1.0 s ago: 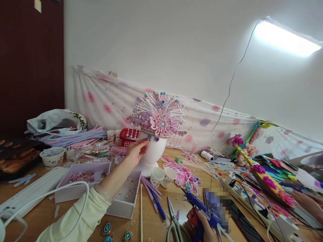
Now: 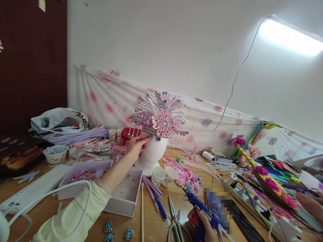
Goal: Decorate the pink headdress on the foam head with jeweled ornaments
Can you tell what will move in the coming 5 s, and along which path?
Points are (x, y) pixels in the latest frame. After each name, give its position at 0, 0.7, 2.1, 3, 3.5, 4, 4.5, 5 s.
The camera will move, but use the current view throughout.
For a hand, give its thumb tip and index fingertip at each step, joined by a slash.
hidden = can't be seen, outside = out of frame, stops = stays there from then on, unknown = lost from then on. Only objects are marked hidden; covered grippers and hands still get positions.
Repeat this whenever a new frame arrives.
blue hot glue gun: (201, 207) (201, 207) (193, 207) (198, 209) stops
right hand: (193, 209)/(194, 217) (195, 207)/(192, 215) (188, 216)/(191, 216) (172, 135)/(171, 135) unknown

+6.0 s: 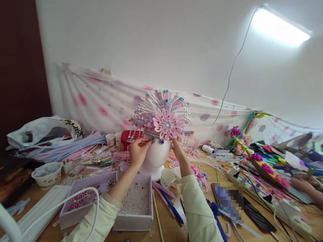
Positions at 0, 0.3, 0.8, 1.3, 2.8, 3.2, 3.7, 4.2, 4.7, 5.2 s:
left hand: (152, 141)/(150, 140) (152, 140)/(151, 140) (151, 143)/(147, 141) (153, 139)/(149, 139) (143, 136)/(142, 138) (131, 149)/(129, 158) outside outside outside outside
right hand: (171, 134)/(172, 128) (171, 134)/(171, 128) (170, 134)/(172, 128) (170, 135)/(172, 128) (170, 135)/(171, 129) (179, 138)/(169, 138) outside outside outside (208, 224)/(217, 221)

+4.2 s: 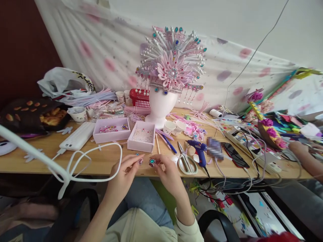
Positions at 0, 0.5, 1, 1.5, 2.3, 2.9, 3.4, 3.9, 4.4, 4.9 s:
blue hot glue gun: (199, 149) (199, 149) (199, 148) (206, 151) (186, 163) (186, 163) (201, 158) (199, 151) stops
teal jeweled ornament: (152, 161) (155, 162) (150, 154) (150, 151) (155, 153) (154, 152) (152, 150) (158, 147) (168, 141) (178, 132)
left hand: (140, 161)/(142, 161) (156, 162)/(154, 157) (151, 154)/(147, 153) (150, 151)/(149, 148) (156, 153)/(150, 148) (155, 150)/(149, 147) (152, 150)/(147, 146) (158, 148)/(152, 143) (166, 144)/(154, 135) (173, 131)/(163, 123)
right hand: (154, 163)/(150, 160) (162, 160)/(162, 158) (195, 154)/(204, 155) (195, 151)/(194, 155) (187, 157)/(180, 168) (187, 158)/(182, 171) (195, 153)/(191, 162) (198, 158)/(206, 163) (168, 146)/(167, 144) (182, 135)/(179, 132)

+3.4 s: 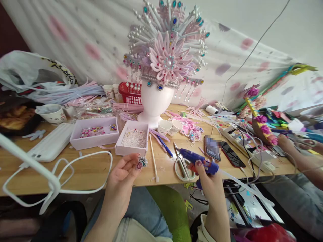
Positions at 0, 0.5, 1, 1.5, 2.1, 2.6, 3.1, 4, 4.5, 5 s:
blue hot glue gun: (199, 161) (197, 151) stops
teal jeweled ornament: (143, 161) (151, 157) (163, 151) (175, 139) (173, 93) (166, 93) (167, 92) stops
left hand: (142, 162)/(137, 154) (151, 159)/(144, 150) (160, 155)/(145, 141) (170, 139)/(157, 127) (152, 96)/(140, 93) unknown
right hand: (194, 159)/(189, 166) (197, 163)/(205, 166) (163, 159)/(162, 153) (182, 145)/(177, 138) (173, 93)/(173, 96) (168, 93)/(164, 94) unknown

